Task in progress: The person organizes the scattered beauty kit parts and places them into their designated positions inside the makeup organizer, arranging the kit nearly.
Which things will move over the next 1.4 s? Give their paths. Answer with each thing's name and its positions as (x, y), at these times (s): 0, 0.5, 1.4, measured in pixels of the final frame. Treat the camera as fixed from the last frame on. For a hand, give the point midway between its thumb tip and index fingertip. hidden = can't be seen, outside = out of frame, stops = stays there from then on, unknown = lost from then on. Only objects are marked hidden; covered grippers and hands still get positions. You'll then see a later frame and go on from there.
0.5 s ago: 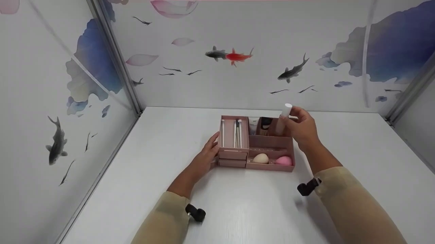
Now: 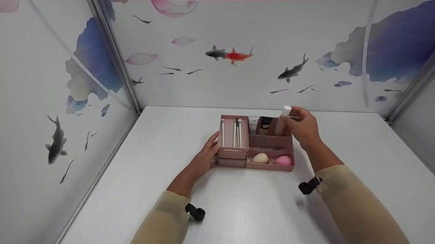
right hand: (286, 114) (283, 119) (284, 125)

